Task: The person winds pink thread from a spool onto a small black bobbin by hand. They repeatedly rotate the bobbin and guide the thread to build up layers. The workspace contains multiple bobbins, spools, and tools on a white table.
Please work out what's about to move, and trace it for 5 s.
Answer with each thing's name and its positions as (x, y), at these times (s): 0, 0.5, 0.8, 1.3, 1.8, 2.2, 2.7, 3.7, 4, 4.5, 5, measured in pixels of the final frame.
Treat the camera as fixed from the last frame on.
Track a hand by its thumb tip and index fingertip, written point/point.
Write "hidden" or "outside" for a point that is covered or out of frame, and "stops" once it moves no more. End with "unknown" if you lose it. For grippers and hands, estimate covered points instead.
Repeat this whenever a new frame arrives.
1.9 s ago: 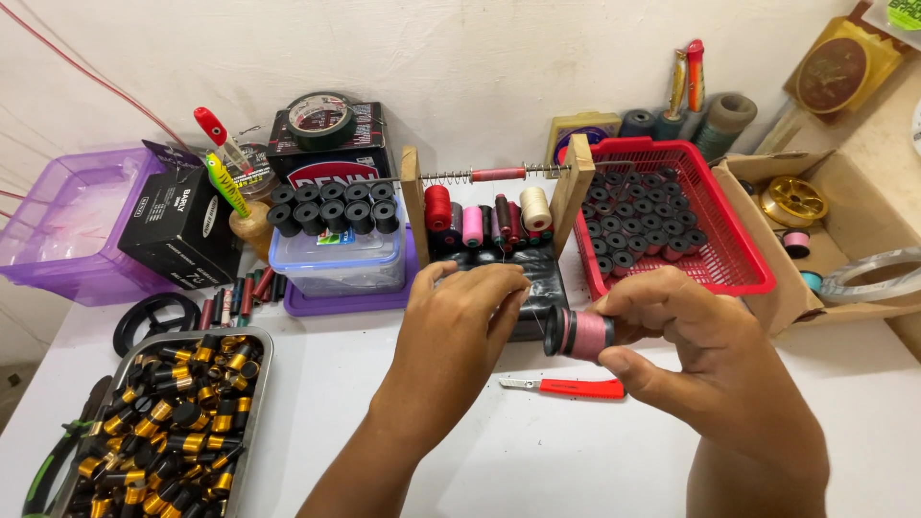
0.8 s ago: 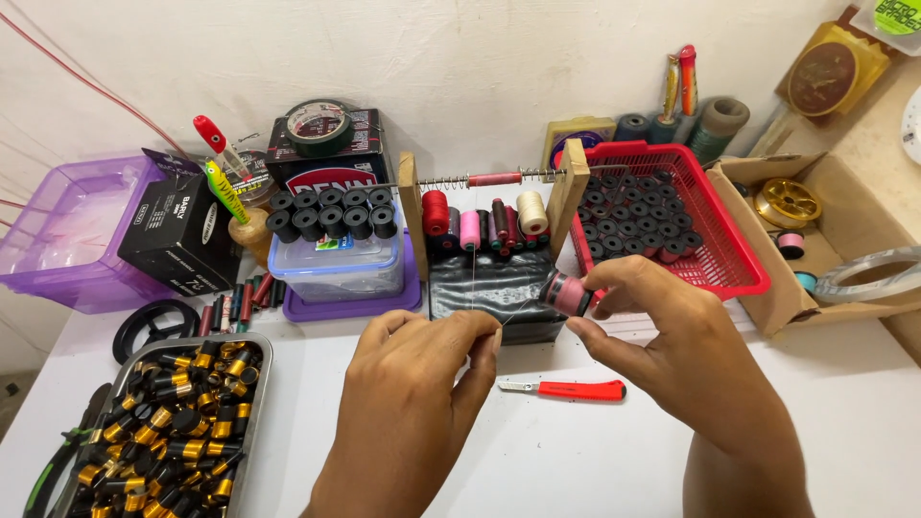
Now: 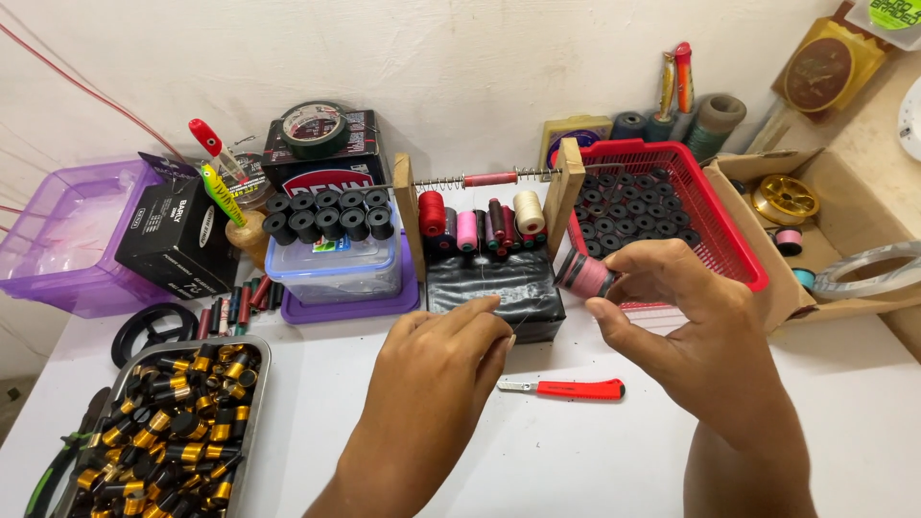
black bobbin wound with pink thread: (587, 276) (583, 298) (577, 311) (563, 338) (538, 360) (553, 299) (574, 282) (564, 318) (558, 328) (543, 371) (542, 362)
left hand: (503, 338)/(500, 349) (520, 323)/(517, 345) (520, 317)/(521, 332) (509, 291)/(512, 292) (478, 274)/(487, 271) (481, 317)/(484, 310) (490, 333)/(487, 348) (506, 312)/(499, 338) (503, 306)/(500, 323) (490, 290)/(492, 298) (484, 302)/(484, 302)
right hand: (594, 310)/(610, 270) (602, 328)/(610, 288) (600, 338)/(602, 301) (589, 357)/(585, 322) (558, 389)/(558, 356) (559, 333)/(569, 298) (575, 318)/(593, 281) (592, 337)/(586, 302) (586, 345)/(580, 313) (567, 394)/(560, 353) (562, 391)/(561, 358)

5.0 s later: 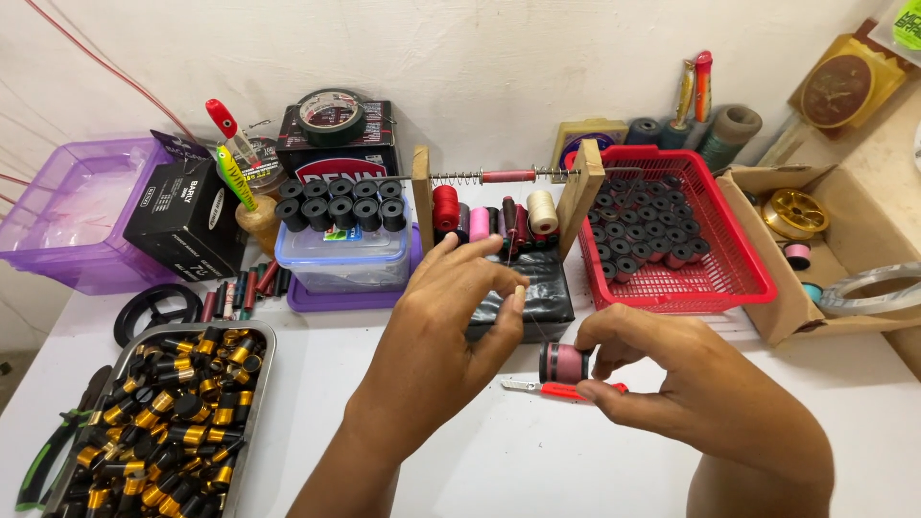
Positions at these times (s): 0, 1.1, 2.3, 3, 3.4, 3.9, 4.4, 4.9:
black bobbin wound with pink thread: (564, 364) (610, 292) (595, 327) (559, 376) (579, 317) (604, 298) (616, 285) (599, 313)
left hand: (517, 301)/(516, 301) (521, 356)/(521, 359) (539, 315)/(538, 315) (516, 288)/(522, 275) (520, 326)/(524, 308) (536, 343)/(538, 335) (545, 340)/(546, 339) (547, 328)/(548, 325)
right hand: (584, 394)/(584, 361) (614, 329)/(630, 291) (621, 344)/(616, 316) (580, 401)/(579, 372) (585, 349)/(596, 318) (610, 332)/(622, 295) (631, 312)/(641, 281) (628, 332)/(626, 302)

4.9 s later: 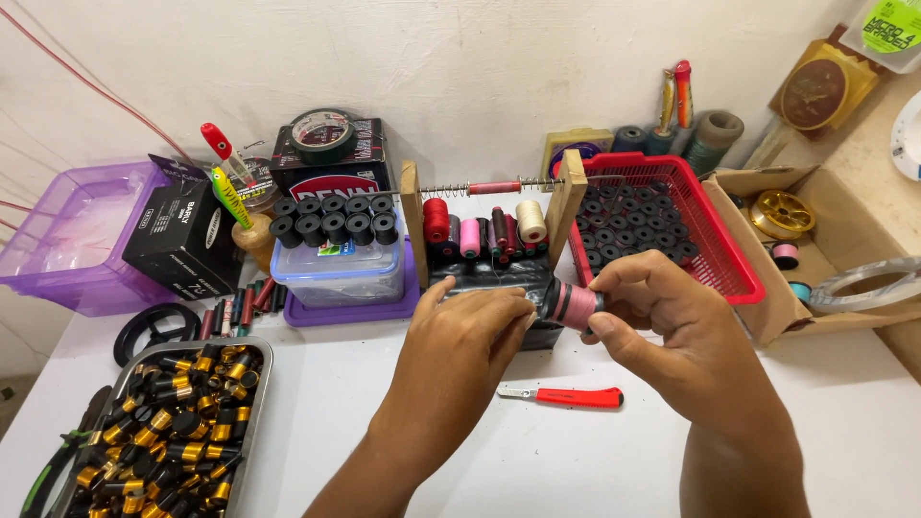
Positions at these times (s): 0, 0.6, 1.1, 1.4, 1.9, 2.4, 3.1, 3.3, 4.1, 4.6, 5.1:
black bobbin wound with pink thread: (573, 305) (556, 354) (543, 354) (554, 322) (577, 302) (589, 285) (586, 300) (583, 301) (576, 303) (574, 296) (576, 306)
left hand: (526, 322)/(527, 320) (514, 302)/(518, 299) (491, 300)/(495, 278) (498, 328)/(507, 310) (524, 347)/(527, 342) (542, 325)/(545, 310) (550, 322)/(566, 270) (553, 319)/(565, 281) (550, 316)/(558, 286) (547, 313)/(558, 286) (551, 320)/(558, 304)
right hand: (600, 323)/(598, 294) (584, 367)/(574, 338) (557, 385)/(562, 354) (562, 354)/(569, 322) (582, 336)/(595, 299) (598, 318)/(611, 284) (612, 308)/(606, 288) (608, 308)/(598, 289) (582, 331)/(571, 291) (585, 324)/(574, 278) (583, 333)/(569, 294)

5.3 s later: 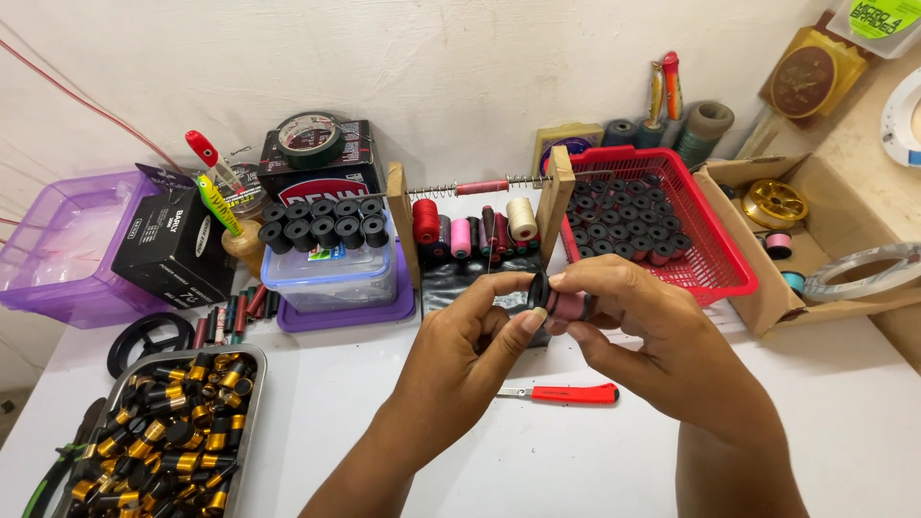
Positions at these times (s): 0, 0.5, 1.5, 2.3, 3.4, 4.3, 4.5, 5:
left hand: (537, 319)/(539, 292) (540, 319)/(547, 290) (541, 319)/(553, 279) (546, 318)/(544, 293) (545, 320)/(540, 288) (551, 320)/(541, 304) (553, 320)/(543, 307) (549, 315)/(546, 313)
right hand: (572, 329)/(557, 289) (583, 330)/(566, 279) (584, 330)/(567, 279) (581, 325)/(569, 272) (573, 335)/(565, 283) (574, 326)/(573, 293) (574, 323)/(575, 291) (574, 328)/(571, 278)

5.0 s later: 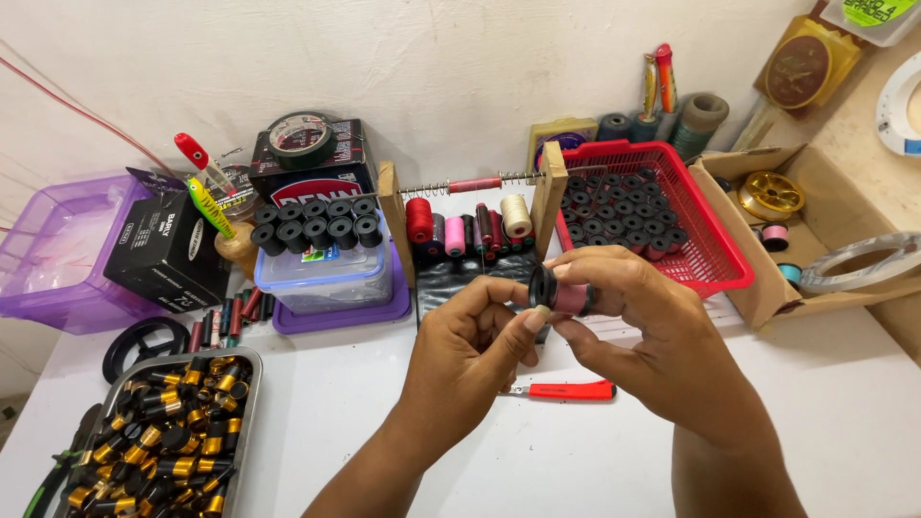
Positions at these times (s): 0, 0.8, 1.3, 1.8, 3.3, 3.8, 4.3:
black bobbin wound with pink thread: (563, 294) (563, 285) (561, 282) (568, 268) (536, 347) (575, 261) (602, 243)
left hand: (539, 316)/(537, 313) (544, 322)/(540, 268) (540, 320)/(544, 276) (543, 325)/(545, 283) (422, 287)/(420, 270) (479, 365)/(476, 362) (516, 348)/(520, 351)
right hand: (565, 329)/(561, 278) (577, 307)/(565, 276) (579, 304)/(557, 276) (587, 288)/(578, 247) (540, 376)/(538, 354) (576, 297)/(588, 256) (602, 286)/(622, 235)

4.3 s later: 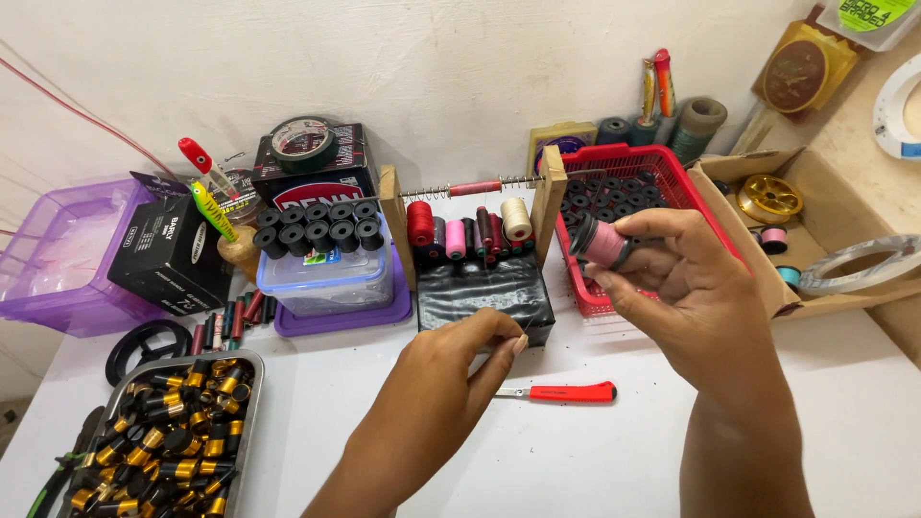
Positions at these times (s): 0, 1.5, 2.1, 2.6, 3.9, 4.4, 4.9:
black bobbin wound with pink thread: (602, 243) (536, 380) (547, 287) (571, 266) (528, 328) (559, 266) (574, 258)
left hand: (517, 347)/(520, 351) (457, 266)/(465, 267) (469, 344)/(471, 342) (493, 351)/(488, 357) (439, 288)/(447, 290) (470, 343)/(468, 349) (499, 336)/(497, 346)
right hand: (602, 286)/(621, 235) (560, 400)/(543, 364) (555, 320)/(553, 282) (577, 306)/(590, 259) (541, 358)/(535, 326) (567, 305)/(577, 261) (580, 282)/(596, 250)

